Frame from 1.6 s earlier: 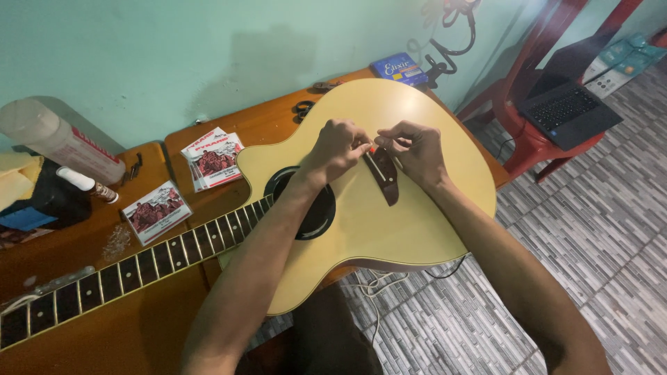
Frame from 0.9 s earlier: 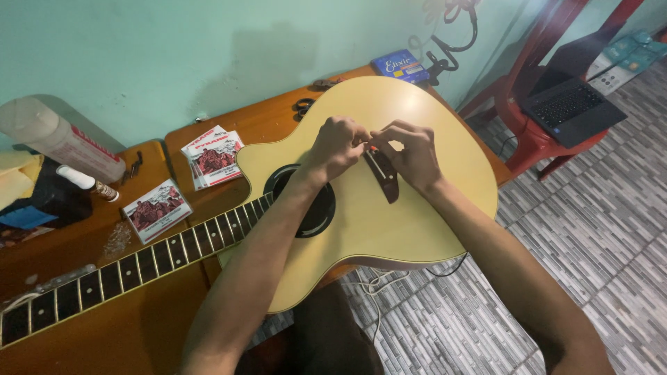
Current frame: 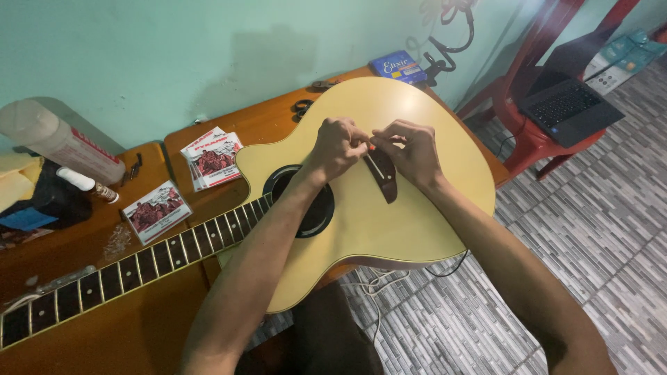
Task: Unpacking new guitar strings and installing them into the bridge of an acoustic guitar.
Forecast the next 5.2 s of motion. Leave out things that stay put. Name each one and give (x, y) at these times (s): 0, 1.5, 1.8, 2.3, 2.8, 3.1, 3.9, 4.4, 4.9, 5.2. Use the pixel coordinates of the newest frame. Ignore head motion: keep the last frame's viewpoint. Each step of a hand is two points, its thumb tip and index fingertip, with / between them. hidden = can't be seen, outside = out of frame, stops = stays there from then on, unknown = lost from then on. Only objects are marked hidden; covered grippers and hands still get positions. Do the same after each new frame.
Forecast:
guitar string with red ball end: (370, 146) (368, 142) (368, 138) (370, 142) (367, 139) (365, 136) (366, 133) (368, 131) (364, 130) (360, 129)
left hand: (367, 145)/(369, 152) (364, 142)/(369, 141) (363, 143)/(366, 141) (367, 141)/(369, 138) (365, 138)/(366, 137) (365, 130)/(369, 128) (367, 116)/(367, 123) (371, 121)/(370, 128) (367, 117)/(366, 123) (361, 117)/(363, 122)
right hand: (371, 141)/(375, 137) (373, 140)/(375, 136) (373, 141)/(371, 147) (377, 138)/(378, 133) (372, 141)/(370, 147) (372, 143)/(371, 143) (378, 142)/(371, 146) (378, 140)/(374, 143) (381, 147)/(373, 146) (385, 140)/(376, 137)

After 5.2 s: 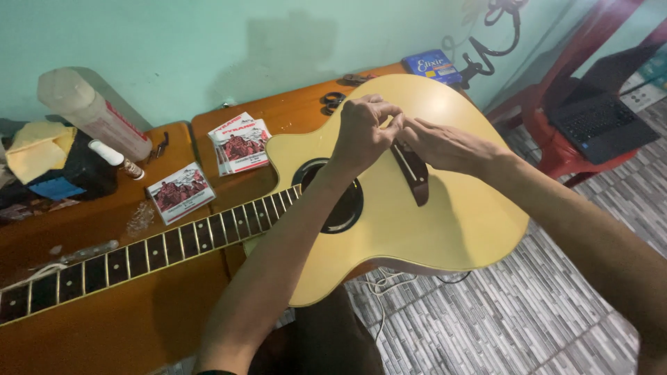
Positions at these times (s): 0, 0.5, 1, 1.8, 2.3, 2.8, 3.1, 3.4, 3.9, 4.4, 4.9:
guitar string with red ball end: (398, 127) (401, 123) (404, 120) (399, 117) (388, 106) (380, 100) (377, 90) (379, 84) (368, 86) (325, 118) (297, 141)
left hand: (402, 115)/(403, 121) (404, 107)/(402, 110) (405, 108)/(402, 110) (401, 105)/(401, 106) (386, 91)/(388, 93) (377, 85)/(377, 88) (374, 76)/(375, 81) (376, 73)/(375, 75) (370, 72)/(370, 72) (322, 117)/(322, 118) (267, 143)/(272, 149)
right hand: (421, 141)/(412, 137) (408, 145)/(406, 140) (407, 147)/(407, 138) (414, 129)/(407, 125) (412, 134)/(408, 123) (406, 144)/(406, 136) (403, 149)/(408, 141) (400, 148)/(407, 144) (404, 147)/(411, 138) (393, 142)/(386, 131) (332, 136)/(331, 135)

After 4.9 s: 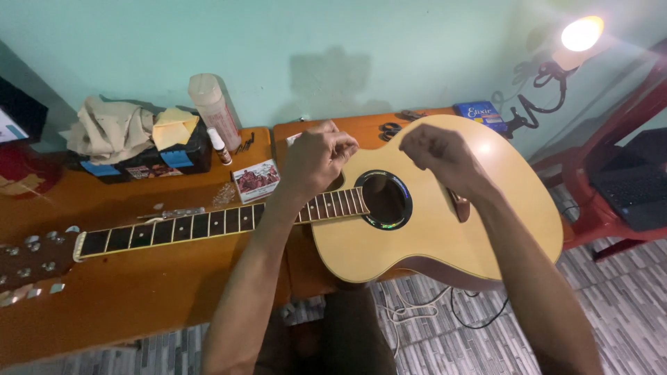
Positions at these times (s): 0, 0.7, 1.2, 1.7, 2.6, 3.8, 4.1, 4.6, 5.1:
red and white string packet: (315, 153) (315, 153) (315, 153) (315, 153) (316, 160) (323, 164) (321, 169) (306, 168) (275, 143)
guitar string with red ball end: (377, 149) (308, 149) (284, 180) hidden hidden hidden hidden hidden hidden
guitar string with green ball end: hidden hidden hidden hidden hidden hidden hidden (338, 158) (348, 146)
left hand: (354, 147)/(355, 153) (286, 148)/(291, 131) (263, 182)/(270, 176) (261, 187)/(270, 184) (258, 185)/(267, 182) (318, 151)/(310, 120) (315, 149)/(310, 125) (309, 150)/(311, 139) (263, 143)/(258, 128)
right hand: (406, 149)/(405, 148) (330, 159)/(323, 155) (313, 190)/(310, 187) (338, 123)/(336, 120) (326, 154)/(327, 143) (337, 162)/(345, 118) (341, 161)/(338, 125) (335, 186)/(325, 128) (366, 127)/(359, 138)

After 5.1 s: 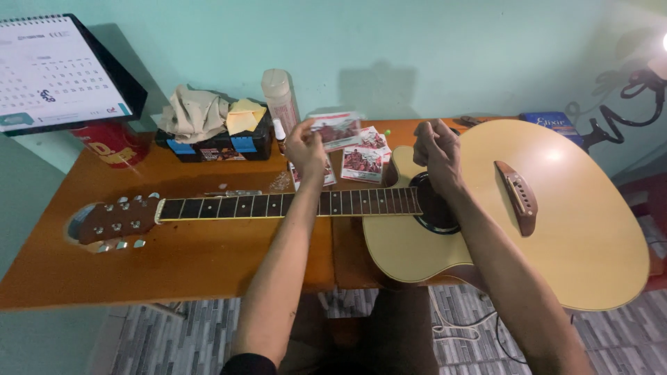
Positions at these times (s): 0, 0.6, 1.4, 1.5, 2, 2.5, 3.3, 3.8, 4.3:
red and white string packet: (336, 130) (368, 164) stops
guitar string with green ball end: (404, 141) (398, 134) (389, 136) (387, 135) (389, 128) (387, 139) (374, 143) (384, 138) (383, 141)
left hand: (321, 134)/(318, 119) (319, 133)/(317, 116) (363, 123)/(379, 118) (364, 126)/(382, 117) (362, 131)/(382, 130) (369, 129)/(381, 103) (355, 121)/(380, 122) (360, 125)/(372, 111) (364, 128)/(375, 118)
right hand: (425, 123)/(416, 133) (418, 127)/(410, 129) (402, 140)/(400, 122) (403, 140)/(407, 117) (419, 151)/(401, 117) (405, 173)/(389, 128) (375, 164)/(371, 146) (399, 144)/(409, 112) (390, 156)/(391, 124)

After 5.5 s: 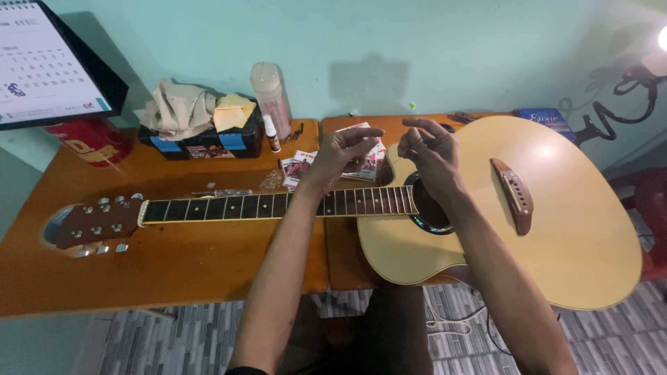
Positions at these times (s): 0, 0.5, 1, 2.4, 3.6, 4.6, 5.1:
guitar string with green ball end: (392, 133) (393, 132) (388, 135) (395, 141) (392, 148) (381, 148) (388, 149)
left hand: (376, 143)/(380, 131) (362, 135)/(372, 122) (370, 138)/(369, 118) (378, 152)/(384, 131) (379, 154)/(386, 152) (369, 137)/(374, 141) (378, 144)/(386, 141)
right hand: (410, 129)/(404, 121) (413, 129)/(413, 120) (401, 143)/(419, 97) (411, 125)/(404, 125) (405, 130)/(402, 134) (382, 154)/(388, 134) (409, 129)/(406, 130)

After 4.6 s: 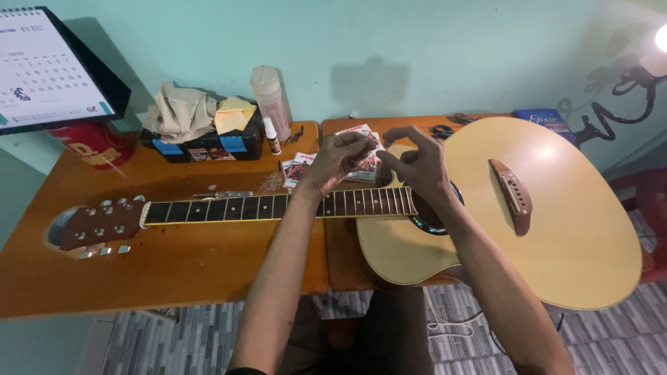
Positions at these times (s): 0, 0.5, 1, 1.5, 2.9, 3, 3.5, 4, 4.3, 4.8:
left hand: (368, 139)/(373, 142) (377, 145)/(385, 142) (362, 132)/(374, 133) (356, 129)/(369, 128) (366, 132)/(373, 138) (366, 132)/(372, 138) (371, 136)/(377, 133) (372, 138)/(376, 138) (345, 129)/(348, 99) (373, 152)/(384, 120)
right hand: (381, 155)/(387, 136) (408, 131)/(405, 131) (411, 126)/(405, 126) (402, 138)/(393, 130) (388, 151)/(380, 148) (382, 146)/(379, 142) (436, 120)/(393, 151) (392, 139)/(385, 122) (386, 144)/(388, 125) (415, 130)/(425, 111)

